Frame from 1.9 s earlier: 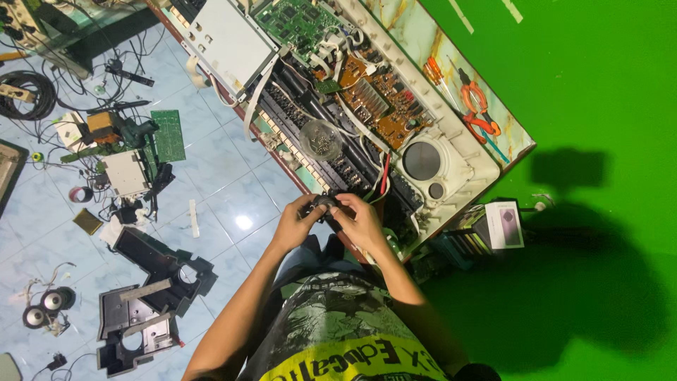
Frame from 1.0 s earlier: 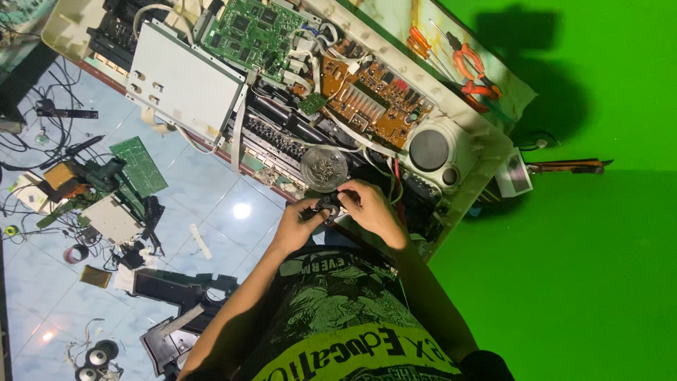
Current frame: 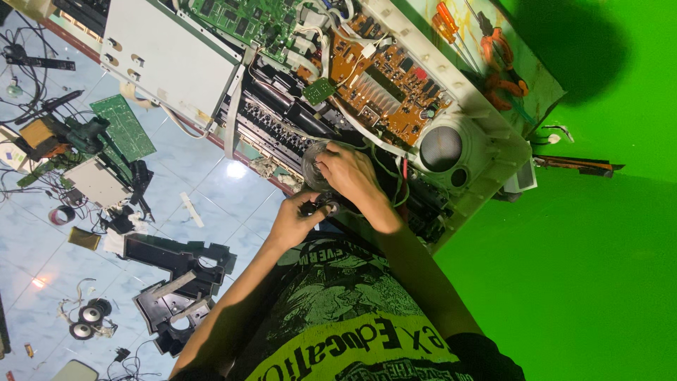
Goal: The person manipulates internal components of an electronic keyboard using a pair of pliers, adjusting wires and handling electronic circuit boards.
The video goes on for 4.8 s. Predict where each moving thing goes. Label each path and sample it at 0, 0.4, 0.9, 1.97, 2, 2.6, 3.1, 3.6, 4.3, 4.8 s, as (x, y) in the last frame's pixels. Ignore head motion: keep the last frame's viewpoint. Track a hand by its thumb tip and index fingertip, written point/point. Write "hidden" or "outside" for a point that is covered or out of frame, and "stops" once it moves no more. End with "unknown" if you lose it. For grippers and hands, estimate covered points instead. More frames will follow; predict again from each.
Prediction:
left hand: (327, 210)/(324, 199) (326, 211)/(325, 199) (326, 212)/(325, 199) (334, 221)/(331, 204) (334, 221)/(331, 205) (334, 221)/(332, 204) (336, 222)/(334, 205) (335, 222)/(332, 204) stops
right hand: (321, 164)/(321, 157) (325, 169)/(325, 161) (323, 168)/(324, 161) (339, 206)/(337, 199) (341, 207)/(339, 200) (346, 213)/(345, 205) (345, 212)/(343, 205) (344, 213)/(346, 208) (340, 211)/(348, 203) (340, 207)/(348, 206)

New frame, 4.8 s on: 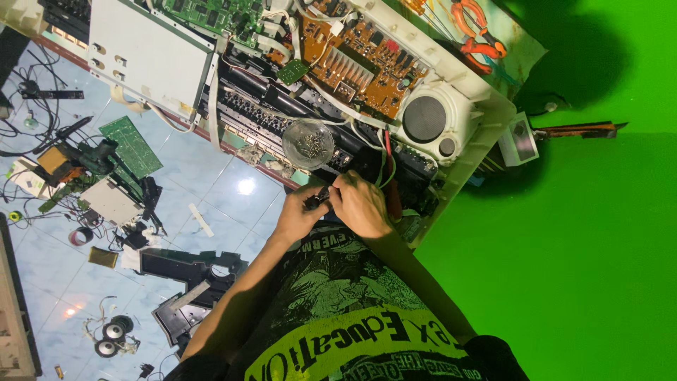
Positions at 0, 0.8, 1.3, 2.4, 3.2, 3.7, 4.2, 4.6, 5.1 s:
small black plastic wheel assembly: (318, 198) (317, 195) (317, 196) (323, 198) (316, 199) (320, 178) (324, 169) (322, 162) (316, 154)
red screwdriver with yellow-tipped handle: (390, 173) (390, 173) (390, 173) (360, 179) (340, 201) (349, 192) (365, 179) (361, 180) (351, 202)
left hand: (327, 206)/(326, 190) (327, 203)/(323, 189) (326, 203)/(323, 189) (328, 205)/(328, 189) (316, 203)/(321, 193) (322, 183)/(323, 173) (328, 175)/(324, 161) (329, 166)/(323, 151) (323, 155)/(316, 142)
right hand: (332, 188)/(340, 187) (332, 185)/(340, 183) (332, 188)/(337, 184) (357, 193)/(366, 173) (334, 216)/(349, 210) (342, 210)/(347, 204) (358, 196)/(362, 195) (365, 191)/(367, 188) (354, 207)/(350, 189)

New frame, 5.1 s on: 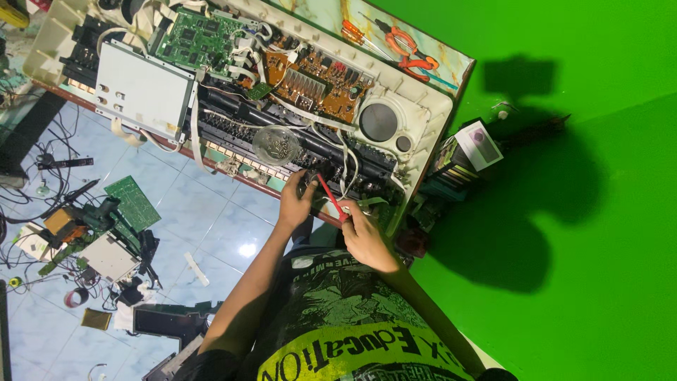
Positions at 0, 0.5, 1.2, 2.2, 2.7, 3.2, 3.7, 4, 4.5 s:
small black plastic wheel assembly: (309, 182) (305, 183) (302, 183) (294, 180) (291, 181) (296, 181) stops
red screwdriver with yellow-tipped handle: (340, 211) (337, 214) (334, 214) (325, 215) (328, 217) stops
left hand: (315, 182)/(308, 172) (314, 182)/(305, 172) (307, 183)/(300, 171) (294, 185)/(287, 173) (294, 185)/(286, 173) (298, 187)/(290, 173) stops
right hand: (344, 217)/(338, 201) (342, 221)/(337, 207) (338, 225)/(333, 211) (330, 229)/(328, 212) (335, 220)/(328, 215) (335, 217)/(324, 217) (332, 220)/(324, 214) (332, 221)/(325, 216) (335, 216)/(321, 215)

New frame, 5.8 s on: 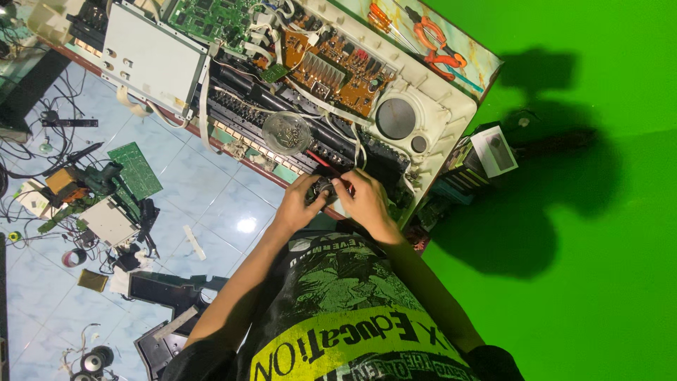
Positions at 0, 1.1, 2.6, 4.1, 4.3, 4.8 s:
red screwdriver with yellow-tipped handle: (335, 171) (335, 171) (335, 173) (336, 214) stops
left hand: (325, 195)/(319, 179) (325, 197)/(319, 180) (324, 195)/(318, 180) (314, 188)/(310, 172) (314, 188)/(310, 172) (311, 194)/(309, 177)
right hand: (335, 181)/(342, 178) (331, 181)/(336, 186) (342, 186)/(341, 168) (338, 214)/(336, 220) (339, 215)/(335, 220) (338, 219)/(329, 218)

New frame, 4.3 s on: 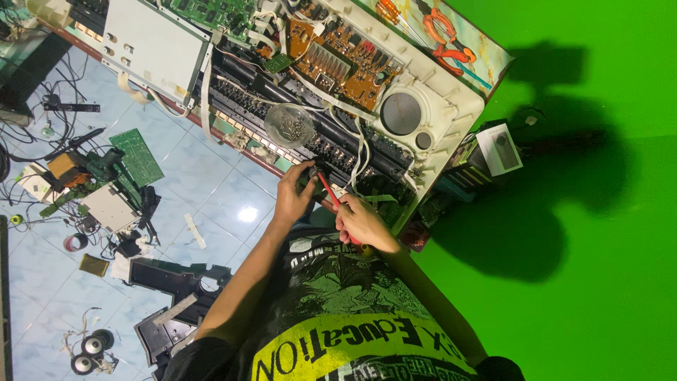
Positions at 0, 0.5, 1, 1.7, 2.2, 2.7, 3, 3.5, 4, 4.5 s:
small black plastic wheel assembly: (310, 177) (310, 179) (312, 179) (313, 179) (317, 183) (317, 186) (316, 188) (319, 188) (323, 185) (320, 179)
red screwdriver with yellow-tipped handle: (337, 205) (338, 206) (337, 205) (346, 195) (353, 163) (340, 166) stops
left hand: (315, 178)/(312, 162) (312, 184)/(311, 166) (312, 185)/(311, 167) (313, 184)/(309, 168) (316, 189)/(313, 170) (321, 191)/(315, 174) (323, 193)/(318, 175) (326, 197)/(321, 178) (330, 191)/(322, 173) (324, 186)/(317, 170)
right hand: (340, 206)/(336, 211) (339, 210)/(330, 209) (338, 210)/(339, 207) (355, 206)/(354, 198) (368, 176)/(358, 161) (340, 175)/(341, 167) (323, 182)/(332, 177) (328, 186)/(333, 182) (333, 177)/(335, 174) (331, 179)/(336, 179)

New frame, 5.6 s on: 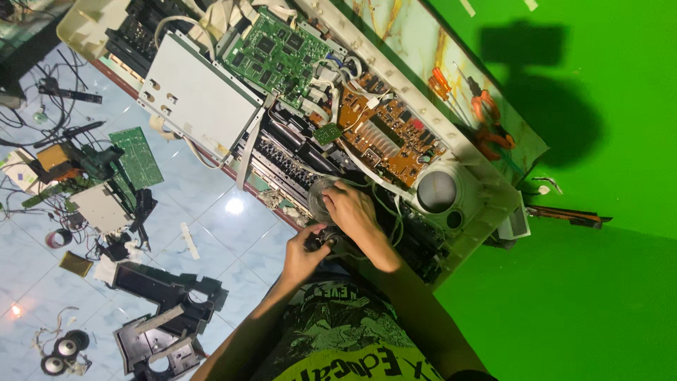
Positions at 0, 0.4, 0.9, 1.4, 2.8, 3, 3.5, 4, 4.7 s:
small black plastic wheel assembly: (318, 240) (318, 241) (320, 239) (336, 239) (349, 248) stops
left hand: (329, 244)/(322, 225) (329, 246)/(320, 231) (328, 244)/(322, 226) (339, 243)/(339, 225) (347, 246)/(349, 227) stops
right hand: (327, 198)/(328, 192) (324, 201)/(330, 195) (331, 207)/(334, 199) (354, 235)/(351, 230) (364, 255)/(362, 243) (362, 259)/(359, 247) stops

